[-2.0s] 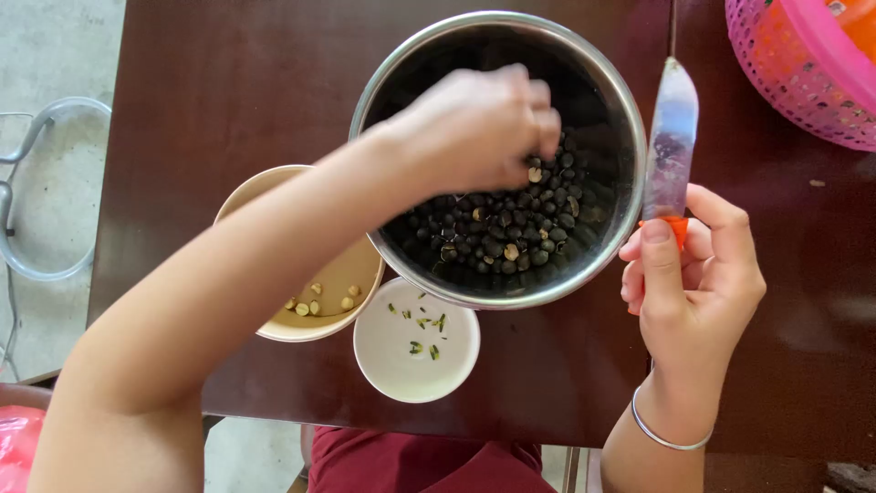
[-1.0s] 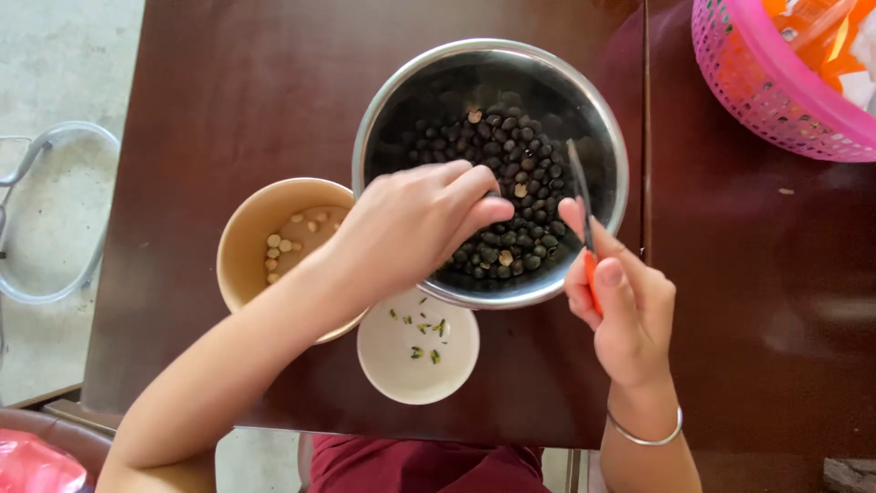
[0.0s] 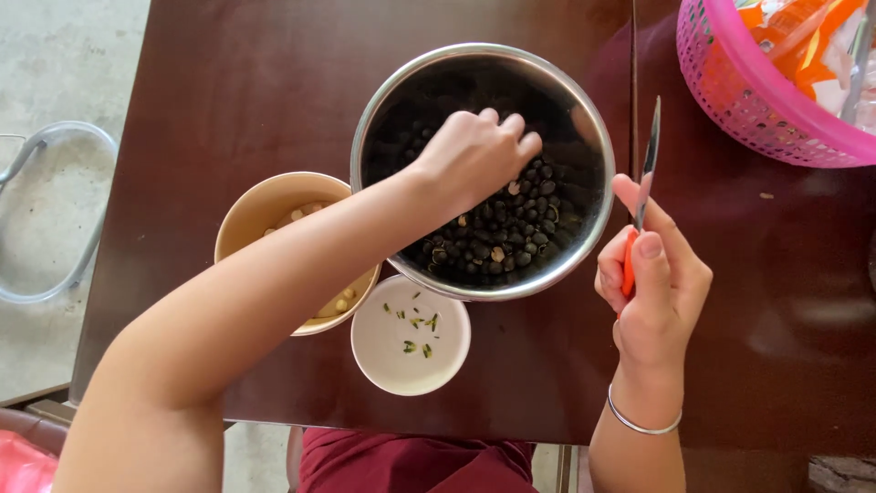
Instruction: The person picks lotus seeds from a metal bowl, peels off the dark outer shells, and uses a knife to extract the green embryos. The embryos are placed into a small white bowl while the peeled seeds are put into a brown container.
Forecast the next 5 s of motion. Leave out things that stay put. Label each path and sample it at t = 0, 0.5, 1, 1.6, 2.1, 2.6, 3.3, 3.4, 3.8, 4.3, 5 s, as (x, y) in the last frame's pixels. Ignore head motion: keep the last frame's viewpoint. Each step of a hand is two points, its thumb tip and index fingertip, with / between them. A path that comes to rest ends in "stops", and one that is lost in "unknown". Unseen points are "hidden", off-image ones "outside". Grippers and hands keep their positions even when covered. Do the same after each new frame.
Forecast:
small knife with orange handle: (642, 203) (634, 208) (624, 209) (603, 232) (517, 266) (508, 302) (512, 323) (513, 321) (493, 290) (490, 306) (489, 332)
lotus seed: hidden hidden hidden (545, 228) (519, 249) (491, 270) (487, 286) (487, 284) (486, 280) (483, 275) (481, 298)
left hand: (502, 157)/(515, 141) (503, 164)/(505, 166) (511, 174)/(502, 164) (528, 229)/(543, 226) (488, 260)/(494, 269) (460, 287)/(483, 255) (462, 294)/(484, 268) (450, 296)/(482, 264) (458, 296)/(468, 263) (470, 286)/(478, 259) (450, 297)/(461, 268)
right hand: (650, 230)/(624, 180) (638, 235)/(618, 188) (627, 233)/(612, 190) (619, 265)/(589, 213) (539, 296)/(529, 238) (530, 319)/(514, 264) (530, 340)/(510, 282) (528, 337)/(514, 278) (515, 317)/(511, 269) (498, 337)/(511, 277) (513, 355)/(510, 304)

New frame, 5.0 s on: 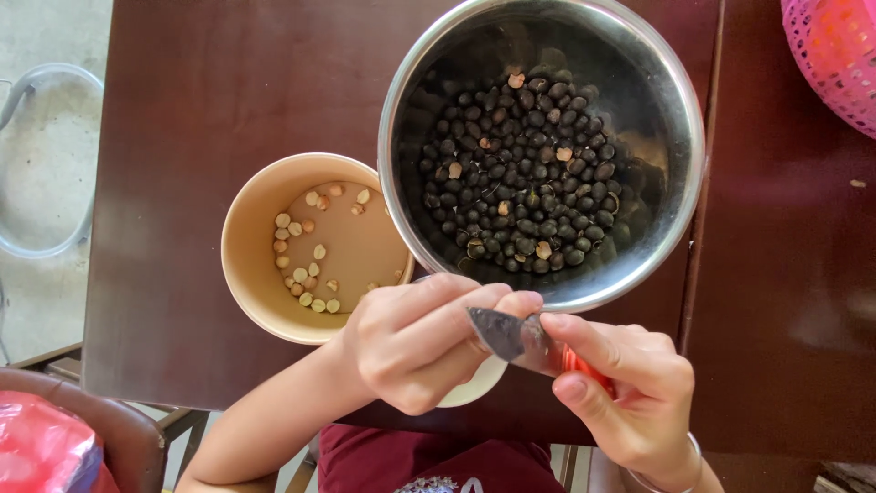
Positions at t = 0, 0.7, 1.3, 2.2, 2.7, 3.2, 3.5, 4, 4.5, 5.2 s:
small knife with orange handle: (532, 348) (540, 324) (526, 337) (524, 358) (531, 346) (532, 340) (528, 352) (537, 341) (533, 293) (611, 277)
lotus seed: (534, 323) (539, 313) (543, 305) (523, 324) (526, 316) (537, 313) (534, 321) (533, 312) (539, 304) (547, 292)
left hand: (492, 316)/(511, 289) (513, 306)/(533, 295) (525, 318)/(550, 282) (523, 333)/(510, 314) (514, 332)/(512, 309) (521, 338)/(502, 299) (523, 341)/(529, 298) (504, 330)/(521, 301) (523, 306)/(526, 267) (541, 312)/(563, 274)
right hand: (561, 378)/(559, 317) (581, 364)/(555, 310) (538, 365)/(559, 313) (543, 379)/(543, 304) (552, 373)/(546, 304) (548, 369)/(556, 309) (545, 374)/(552, 305) (554, 369)/(550, 300) (555, 329)/(556, 276) (654, 312)/(572, 289)

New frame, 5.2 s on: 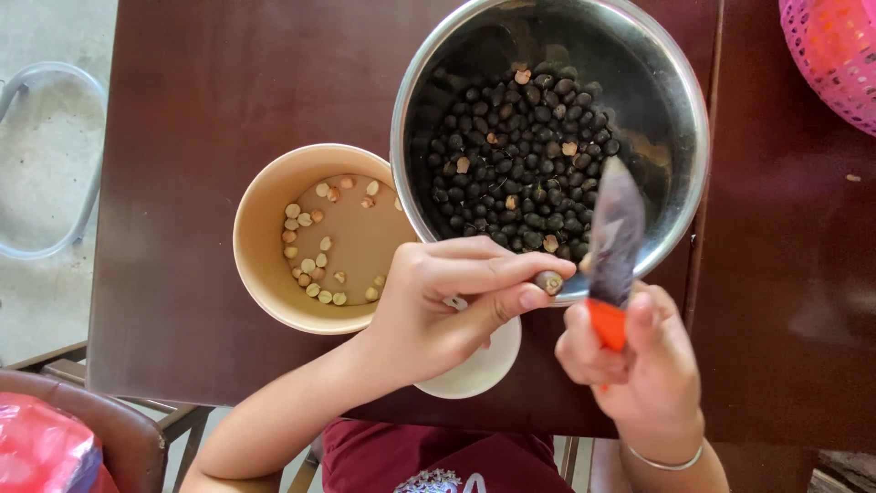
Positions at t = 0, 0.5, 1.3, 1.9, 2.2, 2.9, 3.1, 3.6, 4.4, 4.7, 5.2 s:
small knife with orange handle: (610, 267) (577, 254) (535, 316) (546, 284) (545, 267) (554, 273) (543, 310) (558, 294) (555, 286) (546, 291) (594, 239)
lotus seed: (549, 282) (539, 276) (533, 288) (534, 274) (533, 270) (545, 277) (544, 278) (540, 283) (537, 270) (542, 274) (542, 257)
left hand: (543, 302)/(565, 263) (531, 303)/(545, 257) (517, 310)/(531, 296) (527, 292)/(540, 251) (525, 288)/(540, 247) (533, 298)/(548, 253) (534, 319)/(521, 271) (526, 286)/(542, 260) (529, 287)/(540, 244) (531, 294)/(538, 261) (529, 282)/(542, 231)
right hand: (653, 300)/(572, 280) (614, 300)/(576, 236) (569, 347)/(547, 272) (584, 328)/(559, 267) (579, 318)/(557, 257) (589, 324)/(565, 262) (571, 347)/(563, 279) (583, 335)/(570, 264) (576, 331)/(567, 249) (577, 328)/(561, 261) (611, 290)/(635, 205)

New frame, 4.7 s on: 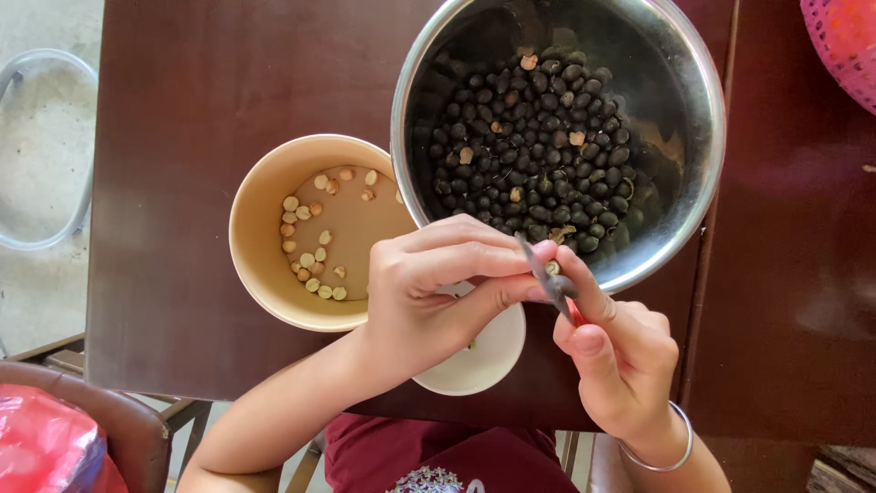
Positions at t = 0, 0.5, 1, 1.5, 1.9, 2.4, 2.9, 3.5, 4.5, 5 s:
small knife with orange handle: (553, 286) (604, 234) (569, 286) (562, 303) (586, 270) (622, 312) (568, 327) (581, 342) (628, 236) (579, 298)
lotus seed: (550, 270) (551, 252) (551, 272) (545, 289) (545, 277) (558, 262) (564, 290) (568, 306) (560, 266) (557, 272)
left hand: (538, 290)/(546, 256) (537, 278)/(551, 225) (540, 293)/(542, 258) (539, 301)/(526, 280) (537, 291)/(541, 258) (534, 280)/(550, 240) (540, 308)/(549, 278) (551, 332)/(557, 295) (544, 280)/(556, 245) (531, 284)/(543, 257)
right hand: (584, 326)/(569, 255) (621, 287)/(648, 199) (601, 327)/(573, 250) (591, 338)/(566, 265) (616, 312)/(565, 251) (635, 352)/(628, 242) (588, 357)/(593, 265) (600, 362)/(591, 274) (646, 286)/(666, 199) (608, 340)/(579, 260)

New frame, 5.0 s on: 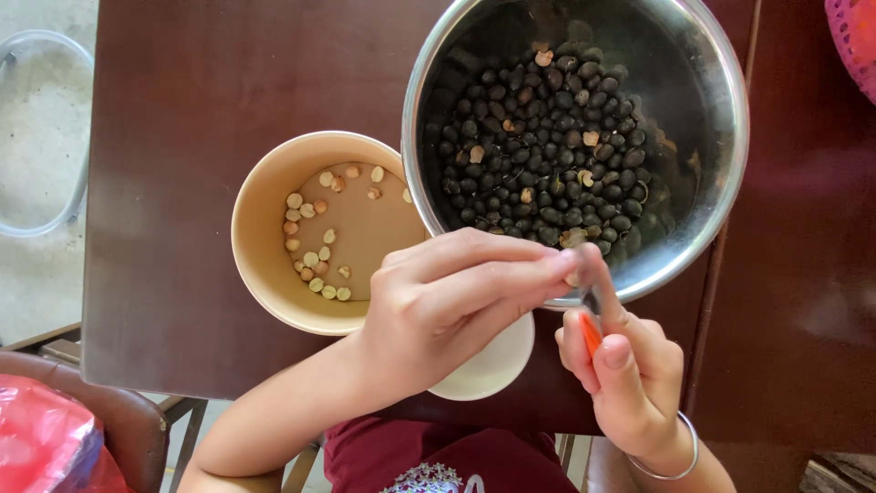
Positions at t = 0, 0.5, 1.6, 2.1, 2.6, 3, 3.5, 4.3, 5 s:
small knife with orange handle: (589, 301) (606, 301) (612, 313) (611, 312) (606, 294) (628, 312) (595, 327) (612, 299) (566, 317)
lotus seed: (574, 277) (575, 284) (570, 291) (571, 293) (571, 285) (582, 296) (558, 304) (568, 287) (548, 302)
left hand: (545, 288)/(560, 261) (557, 296)/(568, 260) (552, 298)/(560, 272) (547, 299)/(558, 276) (538, 290)/(555, 272) (557, 316)/(563, 273) (539, 313)/(531, 292) (557, 313)/(550, 262) (539, 316)/(525, 296)
right hand: (618, 345)/(588, 262) (626, 352)/(561, 332) (628, 363)/(560, 341) (621, 365)/(572, 290) (624, 351)/(581, 269) (626, 371)/(603, 263) (604, 373)/(582, 275) (611, 353)/(576, 267) (583, 362)/(568, 272)

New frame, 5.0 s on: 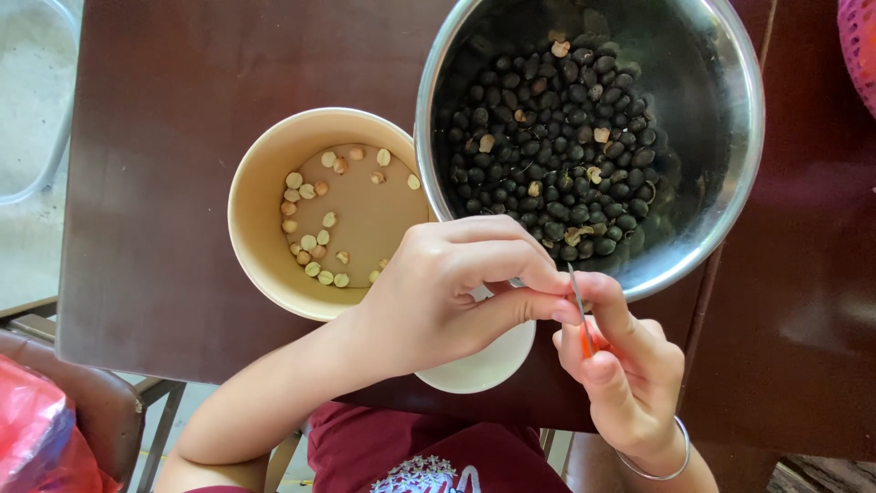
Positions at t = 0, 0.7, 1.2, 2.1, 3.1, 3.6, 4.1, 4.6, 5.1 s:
small knife with orange handle: (580, 312) (603, 285) (623, 284) (567, 292) (661, 326) (543, 342) (547, 339) (545, 336) (550, 331)
lotus seed: (571, 297) (584, 284) (586, 286) (428, 166) (484, 303) (483, 307) (495, 300) stops
left hand: (561, 311)/(548, 290) (577, 296)/(570, 273) (571, 293)/(578, 269) (429, 184)/(420, 154) (474, 323)/(480, 301) (477, 329)/(500, 307) (483, 312)/(496, 292) (467, 320)/(501, 305) (482, 315)/(496, 296)
right hand: (598, 358)/(584, 267) (606, 337)/(603, 259) (640, 335)/(594, 261) (599, 327)/(540, 260) (656, 338)/(661, 325) (560, 347)/(577, 327) (557, 346)/(576, 330) (561, 342)/(575, 321) (566, 340)/(583, 319)

